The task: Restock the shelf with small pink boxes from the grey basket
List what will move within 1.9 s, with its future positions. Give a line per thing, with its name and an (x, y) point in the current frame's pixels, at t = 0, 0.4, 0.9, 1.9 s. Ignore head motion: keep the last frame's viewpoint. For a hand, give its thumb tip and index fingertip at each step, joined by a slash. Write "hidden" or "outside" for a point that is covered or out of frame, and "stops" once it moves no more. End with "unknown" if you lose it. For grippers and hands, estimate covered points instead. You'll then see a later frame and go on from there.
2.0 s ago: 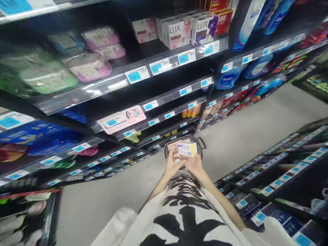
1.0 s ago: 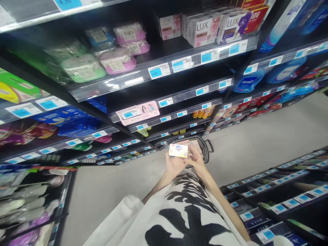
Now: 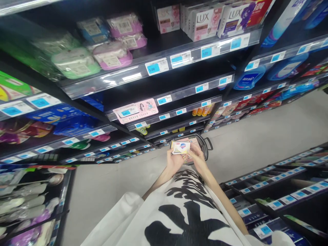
white and yellow soap box: (181, 148) (192, 149) (203, 153) (196, 153)
left hand: (174, 147)/(182, 144) (193, 160)/(188, 144) (194, 159)/(192, 150) (192, 160)/(187, 146)
right hand: (188, 151)/(190, 143) (200, 145)/(193, 139) (212, 148)/(196, 143) (205, 146)/(189, 145)

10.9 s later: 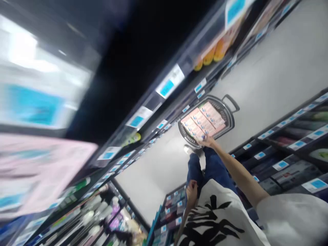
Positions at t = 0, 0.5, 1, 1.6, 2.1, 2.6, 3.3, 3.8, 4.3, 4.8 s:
white and yellow soap box: (202, 137) (179, 173) outside outside outside outside outside outside outside outside
left hand: (197, 184)/(197, 183) (186, 196)/(186, 180) (152, 214)/(139, 207) outside/(115, 234) outside/(114, 240) outside/(119, 231) outside/(123, 223) outside/(118, 233) outside/(121, 229) outside/(121, 230)

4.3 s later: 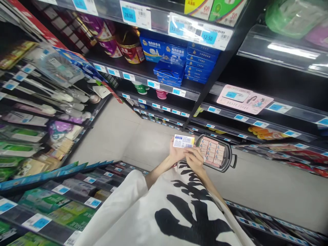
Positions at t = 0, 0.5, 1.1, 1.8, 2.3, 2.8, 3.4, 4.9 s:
white and yellow soap box: (183, 141) (183, 141) (183, 141) (183, 141) (190, 142) (196, 141) (194, 141) (190, 143)
left hand: (177, 137)/(190, 135) (177, 136)/(192, 136) (175, 136)/(190, 135) (177, 136)/(191, 136) (192, 141)/(186, 133) (188, 139)/(187, 134) (186, 139)/(185, 134) (190, 149)/(188, 136)
right hand: (187, 152)/(182, 153) (187, 152)/(182, 153) (186, 152)/(182, 153) (187, 151)/(183, 151) (189, 147)/(195, 141) (200, 146)/(197, 143) (197, 145)/(196, 144) (192, 148)/(196, 138)

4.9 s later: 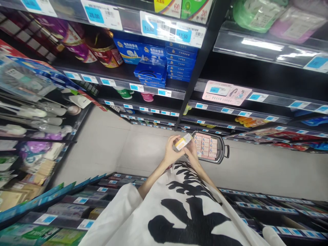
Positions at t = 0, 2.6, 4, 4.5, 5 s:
white and yellow soap box: (183, 142) (323, 99) hidden hidden hidden
right hand: (185, 147)/(188, 136) outside unknown

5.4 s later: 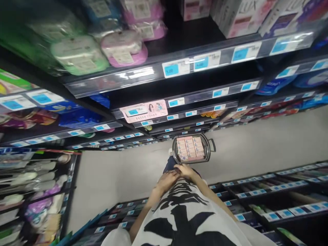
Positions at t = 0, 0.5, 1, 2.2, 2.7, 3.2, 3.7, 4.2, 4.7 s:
white and yellow soap box: hidden hidden (186, 153) hidden hidden (194, 143) (188, 148) (185, 150) (178, 158)
left hand: (178, 179)/(182, 177) (176, 178)/(178, 172) (160, 188)/(162, 184) unknown
right hand: (177, 171)/(174, 168) (204, 164)/(202, 162) (186, 162)/(195, 160) unknown

